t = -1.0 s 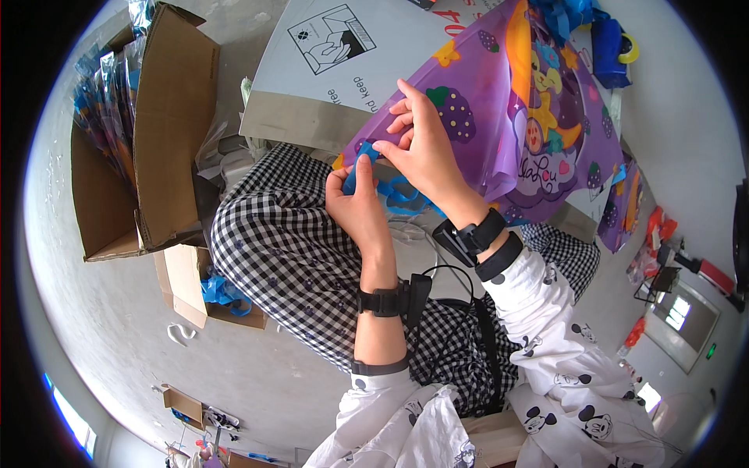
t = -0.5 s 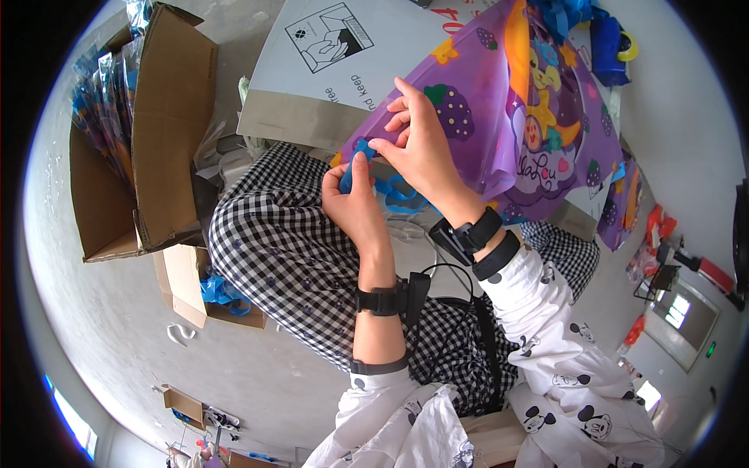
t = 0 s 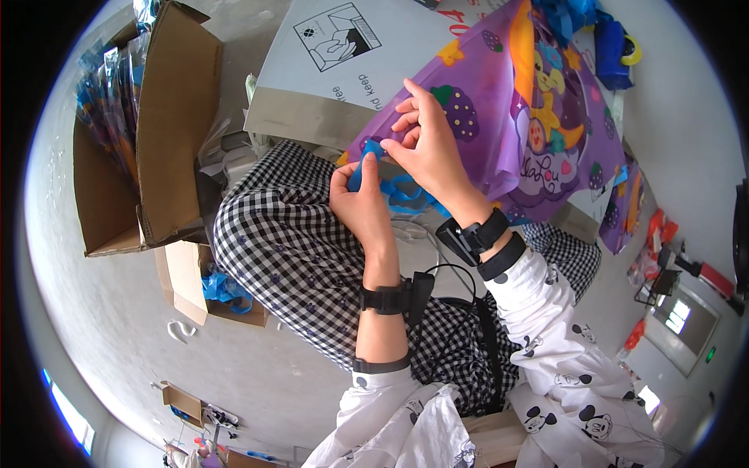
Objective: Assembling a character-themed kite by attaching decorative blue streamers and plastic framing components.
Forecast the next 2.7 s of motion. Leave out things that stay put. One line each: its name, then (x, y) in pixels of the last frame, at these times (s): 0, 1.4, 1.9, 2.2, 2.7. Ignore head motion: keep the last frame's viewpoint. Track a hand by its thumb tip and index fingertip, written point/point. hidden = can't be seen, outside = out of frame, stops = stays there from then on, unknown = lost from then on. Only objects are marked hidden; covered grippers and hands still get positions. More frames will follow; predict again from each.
left hand: (368, 153)/(367, 164) (371, 149)/(368, 167) (371, 150)/(369, 169) (362, 155)/(359, 164) (350, 154)/(351, 159)
right hand: (384, 143)/(406, 81) (397, 124)/(412, 79) (397, 133)/(396, 128) (390, 139)/(389, 135) (367, 154)/(363, 145)

